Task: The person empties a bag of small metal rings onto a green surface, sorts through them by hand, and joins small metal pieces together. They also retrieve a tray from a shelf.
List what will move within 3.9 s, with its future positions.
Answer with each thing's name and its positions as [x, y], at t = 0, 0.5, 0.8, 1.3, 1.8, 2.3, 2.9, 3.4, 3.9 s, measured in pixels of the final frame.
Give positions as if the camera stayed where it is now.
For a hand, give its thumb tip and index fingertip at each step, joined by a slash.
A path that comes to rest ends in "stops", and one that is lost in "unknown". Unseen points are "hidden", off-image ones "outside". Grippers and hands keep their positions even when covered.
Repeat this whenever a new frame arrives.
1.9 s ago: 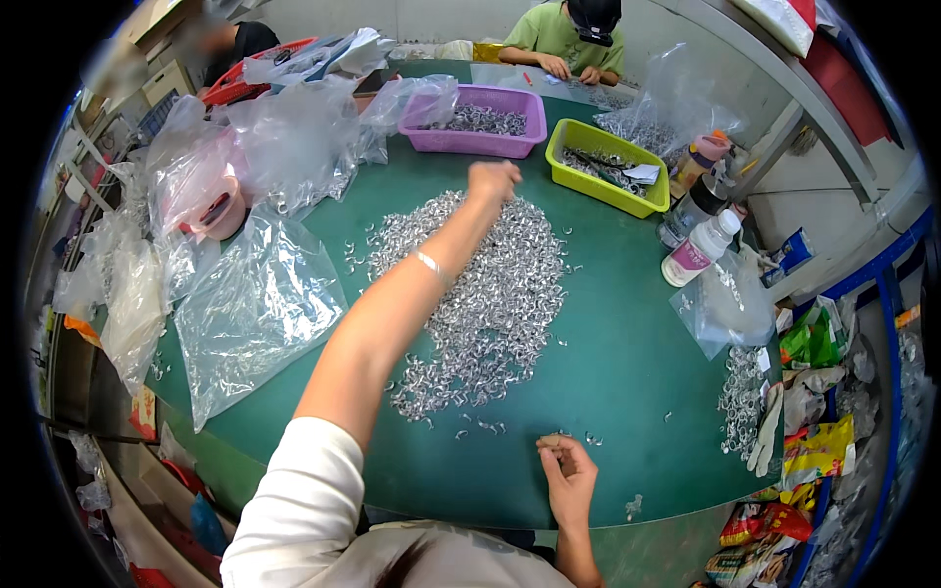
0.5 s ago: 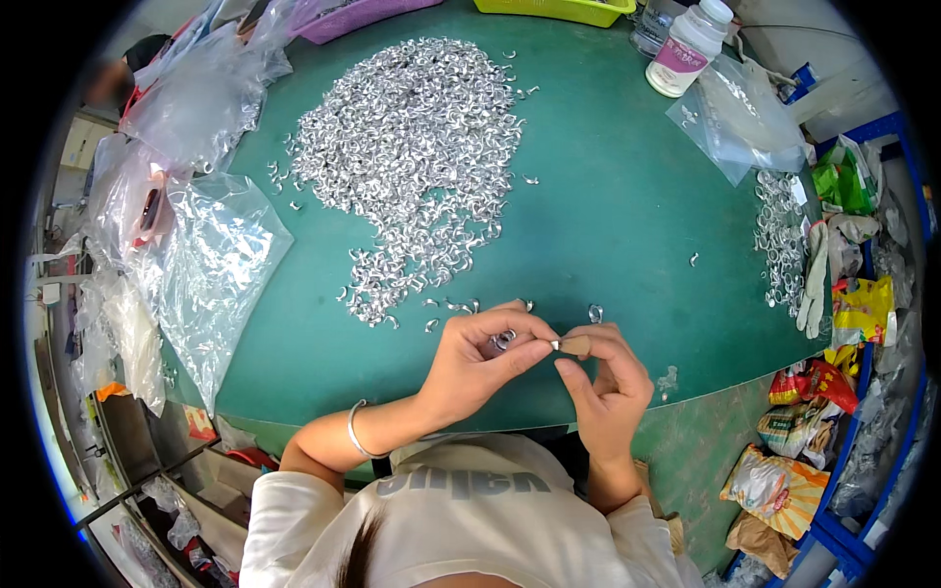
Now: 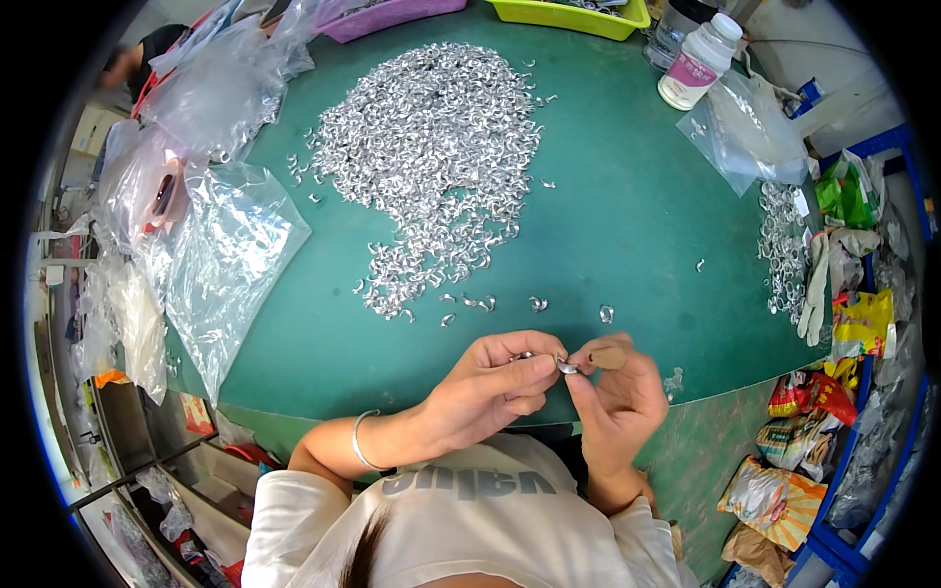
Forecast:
small curved metal piece: [566, 366] [538, 297] hidden hidden hidden hidden hidden hidden hidden
small curved metal piece: [700, 266] [700, 266] [700, 266] [700, 266] [700, 266] [700, 266] [697, 265] [672, 282] [627, 340]
handful of small metal pieces: [522, 356] hidden hidden hidden hidden hidden hidden hidden [559, 340]
left hand: [541, 355]/[563, 356] [518, 285]/[530, 290] outside/[435, 4] [564, 320]/[571, 297] [581, 321]/[585, 308] [578, 326]/[578, 306] [585, 330]/[587, 310] [593, 324]/[602, 312] [609, 352]/[619, 334]
right hand: [563, 377]/[590, 354] [558, 343]/[577, 318] [571, 331]/[573, 315] [612, 335]/[629, 311] [619, 329]/[629, 323] [617, 322]/[627, 315] [695, 274]/[701, 261] [673, 286]/[679, 265] [622, 345]/[655, 315]

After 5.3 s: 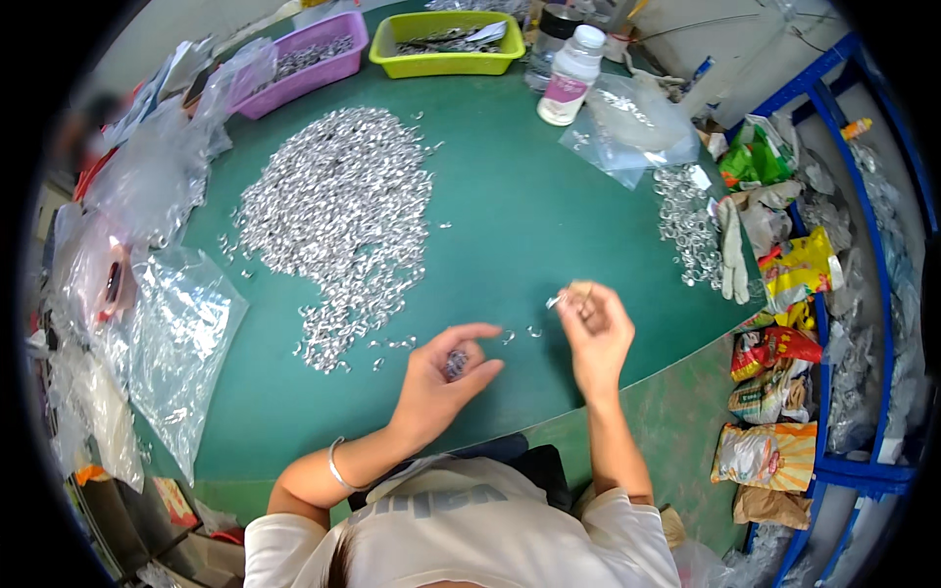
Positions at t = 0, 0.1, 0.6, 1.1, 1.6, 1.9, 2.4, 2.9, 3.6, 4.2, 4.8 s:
white work glove: [732, 250] [732, 250] [732, 250] [732, 250] [732, 241] [738, 237] [738, 212] [719, 220] [727, 227] stops
small curved metal piece: [554, 301] [621, 250] [642, 211] [642, 211] [642, 211] [642, 211] [642, 211] [642, 211] [642, 211] [642, 211] hidden
handful of small metal pieces: [456, 363] [447, 364] [435, 362] hidden hidden hidden hidden hidden hidden hidden hidden
left hand: [498, 369]/[500, 341] [484, 366]/[489, 348] [467, 365]/[469, 345] [470, 350]/[468, 332] [475, 360]/[474, 335] [469, 360]/[469, 335] [460, 383]/[465, 365] [458, 382]/[464, 368] [467, 385]/[473, 374] [445, 378]/[443, 361] [368, 386]/[387, 376]
right hand: [565, 303]/[574, 288] [625, 249]/[631, 239] [603, 246]/[610, 232] [502, 356]/[504, 340] [730, 260]/[749, 253] [745, 248]/[752, 243] [753, 224]/[759, 217] [727, 246]/[729, 242] [655, 220]/[656, 214] [536, 352]/[534, 326] [466, 355]/[456, 339]

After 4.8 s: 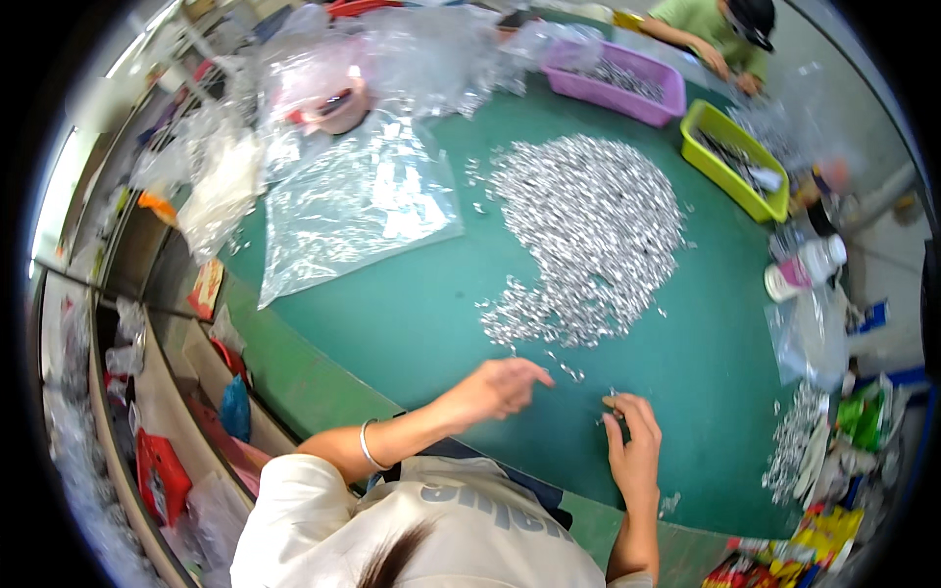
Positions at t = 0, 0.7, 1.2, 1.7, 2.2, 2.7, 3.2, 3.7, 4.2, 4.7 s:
purple plastic basket: hidden hidden outside outside outside outside [241, 574] [193, 325] [260, 255] [262, 255]
purple plastic basket: hidden hidden outside outside outside outside [236, 583] [194, 331] [272, 255] [278, 257]
right hand: [610, 416]/[615, 400] [515, 390]/[504, 371] [360, 433]/[339, 429] [389, 397]/[377, 393] [381, 400]/[376, 393] [385, 403]/[381, 393] [331, 273]/[322, 256] [374, 181]/[383, 177] [356, 200]/[380, 197] [353, 198]/[374, 188]

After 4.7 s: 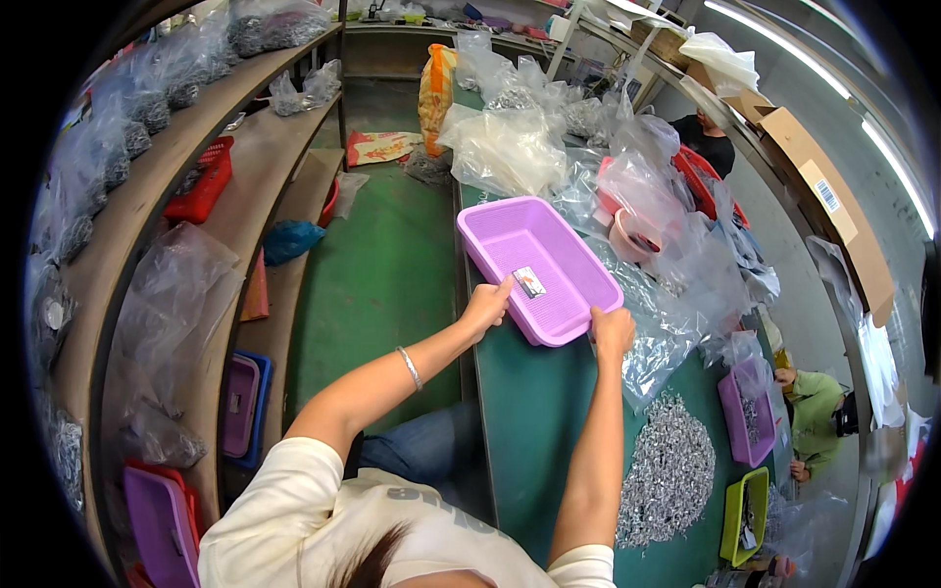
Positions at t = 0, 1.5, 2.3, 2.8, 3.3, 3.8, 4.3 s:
purple plastic basket: [540, 270] [608, 215] [545, 252] [531, 269] [536, 281] stops
purple plastic basket: [535, 279] [313, 285] [146, 557] [158, 523] [158, 523] hidden hidden
left hand: [517, 281]/[509, 302] [345, 322]/[354, 316] [171, 528]/[180, 525] [153, 460]/[152, 454] [249, 387]/[247, 365] [572, 482]/[571, 477] [568, 511]/[573, 512]
right hand: [595, 310]/[607, 320] [675, 280]/[668, 287] [606, 284]/[599, 286] [575, 311]/[574, 305] [541, 457]/[551, 446] [581, 559]/[594, 552] [581, 537]/[589, 536]

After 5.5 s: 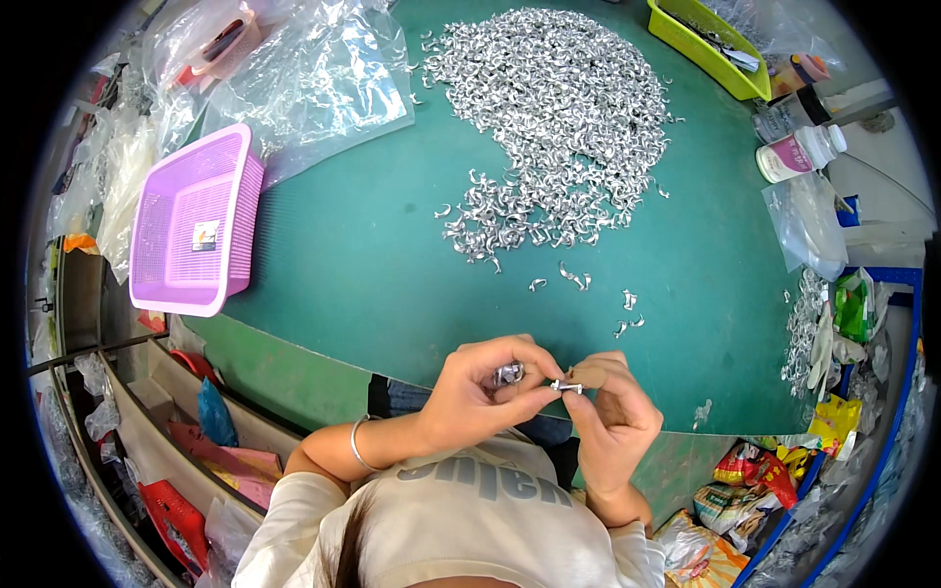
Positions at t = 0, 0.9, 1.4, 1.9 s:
small curved metal piece: [566, 387] [598, 304] [635, 322] [633, 346]
left hand: [549, 391]/[556, 374] [473, 318]/[476, 285] [518, 305]/[525, 287] [565, 344]/[573, 333]
right hand: [555, 394]/[574, 374] [602, 311]/[610, 291] [639, 343]/[660, 320] [630, 358]/[640, 344]

